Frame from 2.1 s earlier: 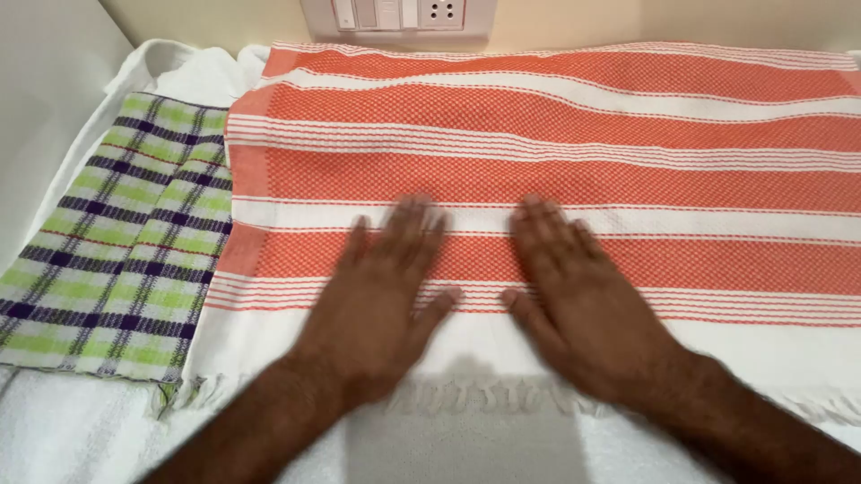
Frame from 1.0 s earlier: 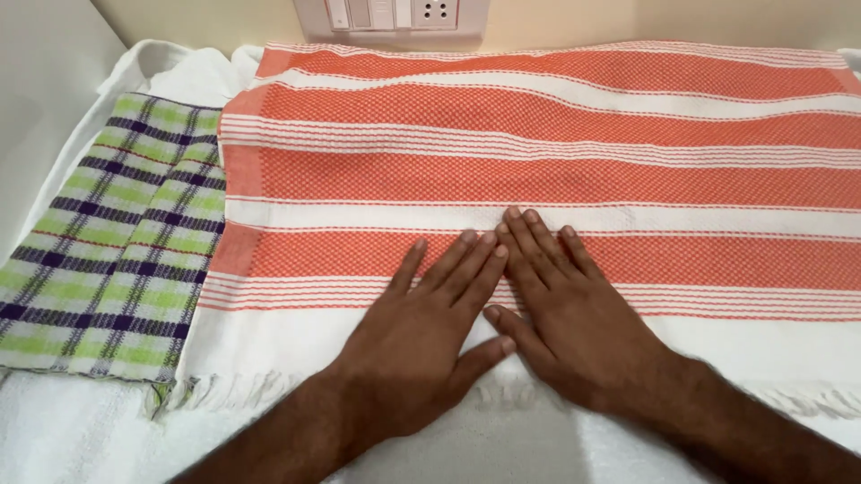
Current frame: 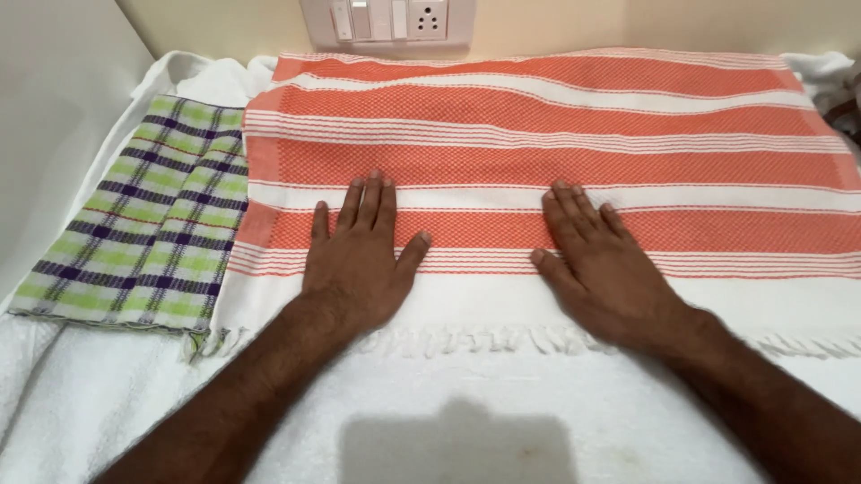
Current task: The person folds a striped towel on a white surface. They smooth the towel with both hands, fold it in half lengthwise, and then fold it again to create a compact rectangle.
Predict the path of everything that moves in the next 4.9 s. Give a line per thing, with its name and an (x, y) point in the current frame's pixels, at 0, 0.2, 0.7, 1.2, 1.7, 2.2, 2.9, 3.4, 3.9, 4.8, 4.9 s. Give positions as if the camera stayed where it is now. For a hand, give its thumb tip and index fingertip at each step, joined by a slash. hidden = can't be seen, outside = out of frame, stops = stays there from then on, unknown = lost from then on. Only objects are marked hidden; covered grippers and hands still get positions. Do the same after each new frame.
left hand: (424, 237)/(385, 182) (505, 252)/(493, 195) (535, 250)/(502, 183) (551, 266)/(533, 200) (553, 276)/(525, 202) (554, 275)/(520, 200) (561, 283)/(548, 217) (525, 252)/(504, 189) (607, 255)/(599, 199) (660, 256)/(644, 196) (660, 254)/(649, 195)
right hand: (535, 252)/(549, 193) (542, 245)/(548, 194) (546, 243)/(574, 187) (553, 252)/(576, 194) (566, 256)/(591, 201) (625, 264)/(660, 212) (704, 271)/(730, 217) (729, 263)/(756, 218) (686, 235)/(689, 184) (763, 213)/(795, 176) (772, 211)/(806, 177)

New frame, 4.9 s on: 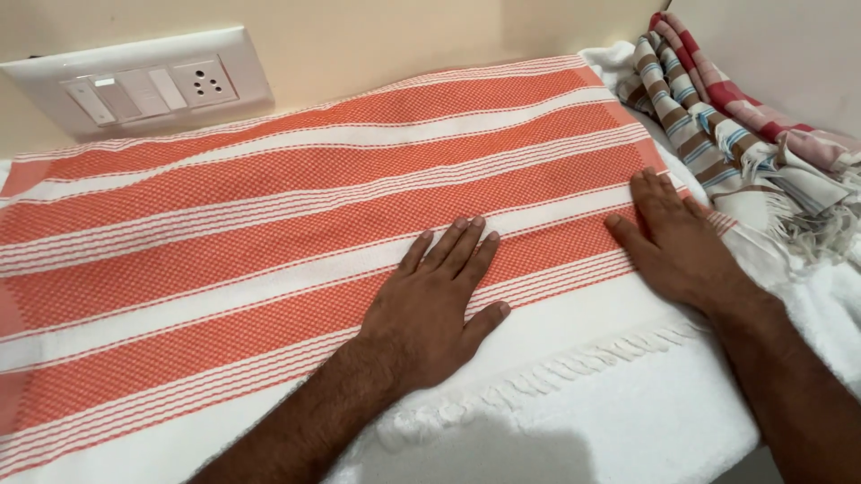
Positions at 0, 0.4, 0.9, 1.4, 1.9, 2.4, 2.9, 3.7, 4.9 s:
left hand: (507, 306)/(488, 237) (509, 307)/(487, 236) (510, 333)/(507, 263) (365, 343)/(348, 268) (207, 339)/(168, 265) (216, 289)/(162, 231) (333, 234)/(317, 184) (367, 252)/(369, 202) (271, 220)/(247, 161)
right hand: (613, 219)/(637, 175) (649, 209)/(680, 177) (573, 273)/(580, 214) (582, 270)/(594, 212) (593, 250)/(614, 202) (519, 227)/(526, 209) (418, 224)/(420, 171) (473, 188)/(474, 147) (578, 136)/(585, 114)

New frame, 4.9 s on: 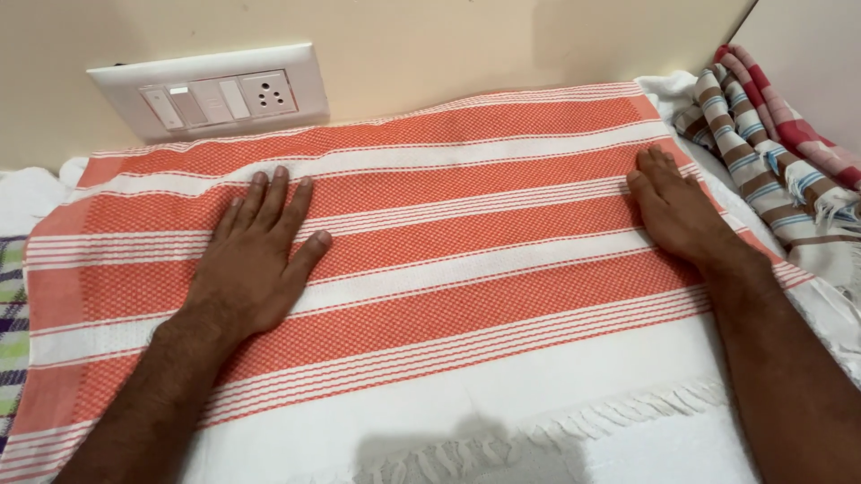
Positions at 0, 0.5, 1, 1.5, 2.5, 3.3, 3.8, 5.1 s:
left hand: (326, 237)/(307, 176) (277, 223)/(248, 170) (226, 210)/(188, 168) (150, 212)/(85, 182) (116, 247)/(35, 222) (240, 273)/(211, 207) (182, 248)/(113, 203) (229, 243)/(184, 200)
right hand: (637, 176)/(642, 153) (646, 186)/(669, 167) (650, 190)/(678, 176) (652, 189)/(684, 190) (636, 192)/(658, 164) (526, 240)/(536, 187) (563, 212)/(574, 173) (375, 216)/(390, 167)

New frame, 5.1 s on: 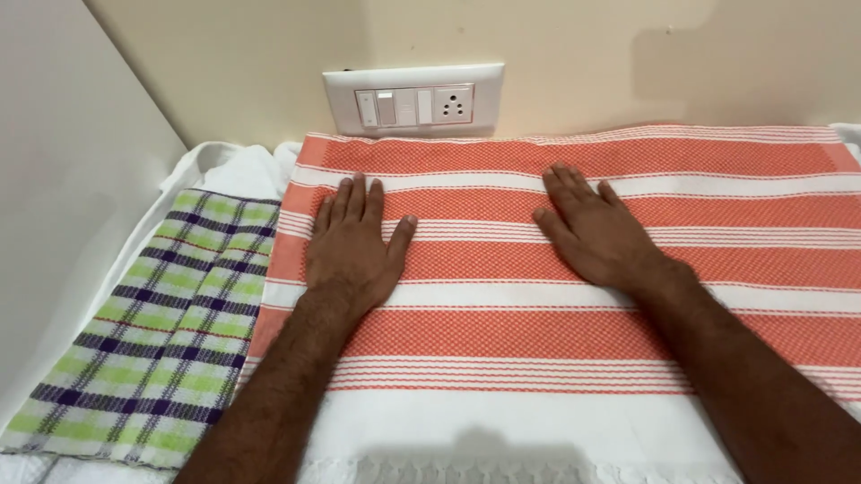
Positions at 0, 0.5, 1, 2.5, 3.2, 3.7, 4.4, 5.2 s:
left hand: (412, 218)/(373, 179) (467, 244)/(455, 196) (408, 207)/(368, 172) (390, 205)/(346, 167) (397, 208)/(349, 178) (418, 224)/(400, 183) (385, 209)/(347, 178) (359, 202)/(301, 176)
right hand: (535, 213)/(547, 172) (476, 237)/(471, 191) (504, 216)/(515, 177) (587, 195)/(610, 166) (633, 215)/(648, 182) (653, 212)/(652, 180) (731, 205)/(729, 181) (760, 207)/(775, 181)

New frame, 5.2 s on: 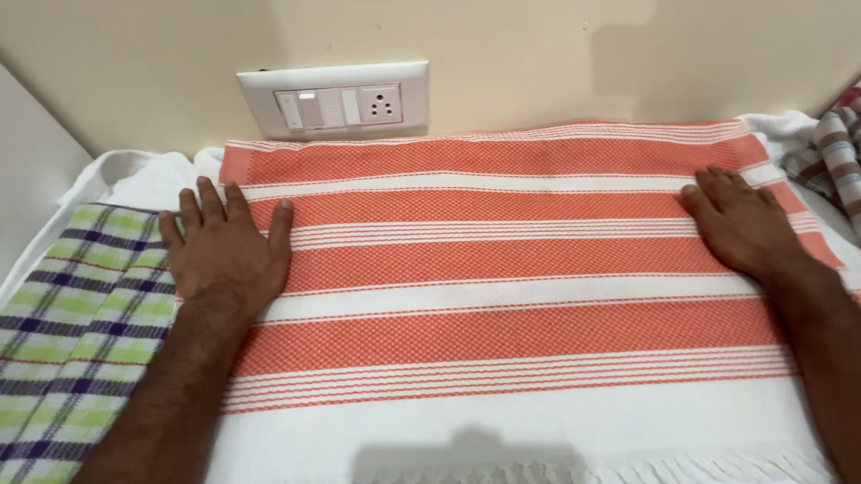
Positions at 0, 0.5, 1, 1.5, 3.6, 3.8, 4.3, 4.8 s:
orange and white striped towel: (495, 278) (495, 278) (495, 278) (494, 274) (492, 321) stops
left hand: (286, 207)/(226, 181) (273, 202)/(209, 168) (271, 210)/(217, 179) (216, 202)/(196, 211) (266, 434)/(261, 371) (423, 422)/(422, 335) (303, 331)/(277, 264) (315, 340)/(287, 272)
right hand: (687, 194)/(703, 169) (704, 189)/(714, 190) (725, 195)/(743, 178) (752, 202)/(777, 201) (741, 369)/(721, 313) (513, 403)/(495, 321) (501, 342)/(501, 272) (498, 333)/(507, 263)

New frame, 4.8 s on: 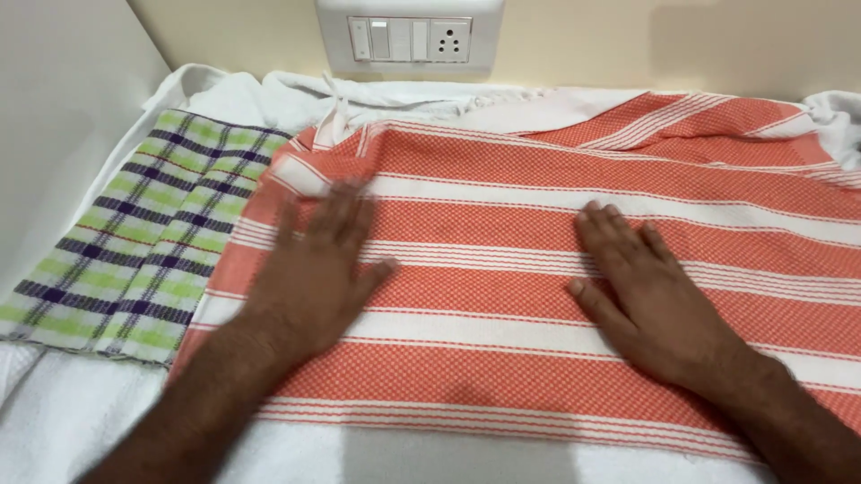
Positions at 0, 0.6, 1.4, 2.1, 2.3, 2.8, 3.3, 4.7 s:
left hand: (388, 263)/(364, 194) (334, 236)/(293, 174) (422, 290)/(401, 223) (437, 306)/(422, 235) (415, 284)/(385, 219) (377, 343)/(345, 262) (334, 358)/(288, 272) (498, 359)/(485, 263)
right hand: (573, 280)/(587, 212) (585, 276)/(607, 215) (586, 301)/(591, 234) (541, 330)/(555, 258) (546, 331)/(564, 260) (548, 385)/(555, 299) (598, 402)/(617, 311) (693, 350)/(729, 288)

